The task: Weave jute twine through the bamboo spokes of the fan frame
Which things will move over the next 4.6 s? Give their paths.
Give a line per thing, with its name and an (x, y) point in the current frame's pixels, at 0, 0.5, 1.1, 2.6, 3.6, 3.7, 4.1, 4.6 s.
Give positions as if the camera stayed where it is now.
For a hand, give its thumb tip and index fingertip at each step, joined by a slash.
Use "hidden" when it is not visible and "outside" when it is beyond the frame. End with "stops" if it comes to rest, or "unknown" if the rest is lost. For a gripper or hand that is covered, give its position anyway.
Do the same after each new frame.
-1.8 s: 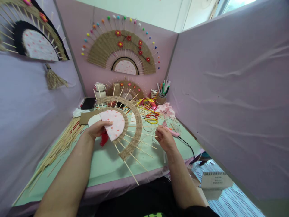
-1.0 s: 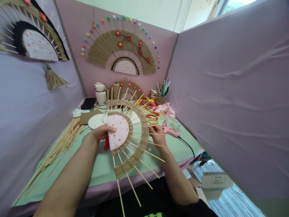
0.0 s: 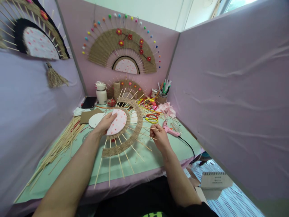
woven bamboo fan frame with polka-dot center: (125, 127) (121, 125) (123, 126) (127, 133) (132, 139) (132, 138) (131, 136) (131, 139)
strand of jute twine: (149, 128) (153, 127) (153, 127) (160, 127) (159, 125) (159, 125) (163, 123) (165, 118)
left hand: (119, 114)/(119, 114) (114, 114)/(115, 115) (117, 116)/(120, 117) (123, 119)/(124, 117) (128, 124)/(131, 121) (128, 124)/(131, 121) (127, 123)/(129, 120) (128, 125)/(130, 123)
right hand: (152, 125)/(152, 129) (157, 124)/(156, 128) (157, 126)/(155, 128) (164, 125)/(163, 126) (160, 124)/(161, 128) (161, 124)/(161, 127) (167, 120)/(165, 120) (168, 115)/(166, 115)

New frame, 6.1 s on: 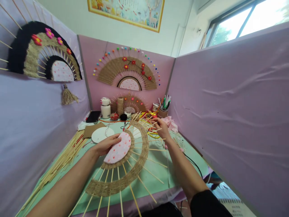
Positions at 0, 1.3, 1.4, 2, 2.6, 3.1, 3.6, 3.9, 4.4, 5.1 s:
woven bamboo fan frame with polka-dot center: (126, 156) (124, 157) (125, 158) (129, 164) (130, 168) (131, 168) (132, 169) (132, 169) (137, 168) (135, 171)
strand of jute twine: (152, 122) (146, 130) (145, 131) (146, 131) (150, 128) (152, 126) (150, 129) (144, 132) (143, 131) (145, 131)
left hand: (123, 140)/(126, 136) (123, 140)/(127, 142) (123, 142)/(127, 142) (126, 147)/(130, 144) (126, 150)/(130, 146) (128, 151)/(132, 148) (128, 152)/(133, 147) (129, 152)/(133, 148) (138, 144)/(140, 144) (144, 134)/(146, 133)
right hand: (152, 121)/(151, 122) (146, 130)/(146, 132) (144, 132)/(145, 133) (146, 130)/(147, 132) (151, 127)/(150, 127) (154, 124)/(153, 125) (149, 127)/(149, 129) (142, 132)/(143, 133) (141, 131)/(142, 132) (143, 128)/(145, 130)

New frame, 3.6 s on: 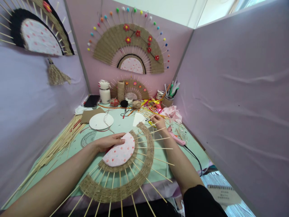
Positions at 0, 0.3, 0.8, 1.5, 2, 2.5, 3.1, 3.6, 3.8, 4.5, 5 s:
woven bamboo fan frame with polka-dot center: (129, 158) (130, 158) (134, 158) (133, 160) (133, 160) (131, 161) (126, 157) (125, 159) (124, 160) stops
strand of jute twine: (151, 119) (145, 121) (143, 120) (146, 120) (151, 117) (152, 115) (145, 127) (144, 128) (143, 129) (149, 118) (145, 128)
left hand: (126, 142)/(131, 136) (127, 142)/(132, 137) (137, 135)/(140, 134) (145, 124)/(147, 123) (145, 126)/(147, 124) (142, 124)/(143, 122) (134, 122)/(135, 118) (133, 118)/(135, 119) (134, 118)/(134, 120) (132, 120)/(132, 121) (126, 131)/(132, 120)
right hand: (150, 116)/(150, 118) (142, 121)/(143, 122) (141, 119)/(143, 121) (144, 117)/(146, 119) (151, 113)/(151, 116) (155, 112)/(153, 115) (145, 129)/(143, 129) (144, 131)/(142, 131) (145, 132)/(142, 131) (151, 116)/(150, 117) (145, 130)/(144, 131)

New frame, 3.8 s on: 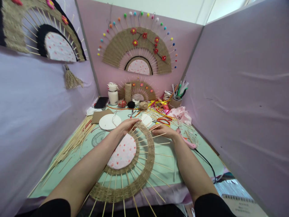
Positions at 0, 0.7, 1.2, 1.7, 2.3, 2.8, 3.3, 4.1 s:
woven bamboo fan frame with polka-dot center: (131, 160) (130, 162) (131, 161) (131, 154) (130, 151) (130, 151) (128, 147) (130, 145)
strand of jute twine: (151, 130) (156, 119) (152, 129) (152, 127) (153, 124) (156, 120) (156, 120) (152, 123)
left hand: (141, 119)/(141, 121) (139, 121)/(139, 122) (134, 132)/(140, 120) (132, 131)/(137, 123) (128, 127)/(133, 118) (129, 128)/(133, 119) (125, 124)/(129, 116) (125, 123)/(128, 118)
right hand: (152, 133)/(149, 132) (158, 117)/(157, 118) (152, 130)/(152, 132) (153, 128)/(151, 129) (155, 127)/(153, 126) (158, 119)/(158, 119) (160, 117)/(154, 119) (163, 115)/(149, 124)

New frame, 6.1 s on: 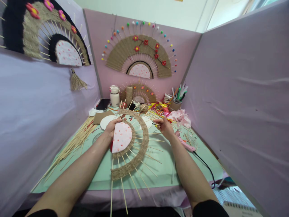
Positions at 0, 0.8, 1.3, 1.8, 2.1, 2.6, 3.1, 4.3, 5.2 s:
woven bamboo fan frame with polka-dot center: (131, 140) (133, 142) (136, 141) (135, 138) (134, 133) (133, 131) (132, 128) (134, 126) (132, 123)
strand of jute twine: (154, 121) (154, 125) (153, 128) (153, 126) (155, 122) (159, 119) (158, 120) (154, 121) (157, 120)
left hand: (122, 122)/(125, 119) (125, 122)/(127, 120) (127, 123)/(131, 124) (128, 126)/(132, 125) (125, 123)/(128, 122) (125, 122)/(128, 122) (123, 120)/(126, 118) (123, 119)/(126, 117) (122, 118)/(125, 116)

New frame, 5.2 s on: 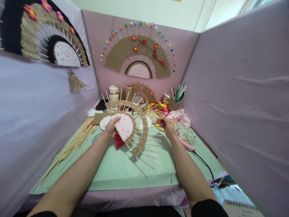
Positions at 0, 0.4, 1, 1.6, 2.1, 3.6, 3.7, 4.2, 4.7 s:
woven bamboo fan frame with polka-dot center: (132, 124) (131, 121) (133, 119) (136, 118) (131, 115) hidden (126, 114) (129, 113) (125, 111)
strand of jute twine: (157, 119) (157, 120) (154, 124) (158, 122) (156, 121) (160, 117) (158, 119) (154, 124) (152, 123)
left hand: (121, 118)/(124, 117) (120, 116)/(123, 114) (122, 118)/(125, 115) (129, 122)/(130, 122) (126, 120)/(126, 119) unknown
right hand: (164, 116)/(158, 119) (165, 115)/(159, 119) (151, 126)/(149, 125) (155, 122)/(153, 121) (156, 121)/(154, 119) (161, 118)/(161, 119) (160, 118)/(159, 119) (152, 126)/(150, 126) (154, 124)/(151, 123)

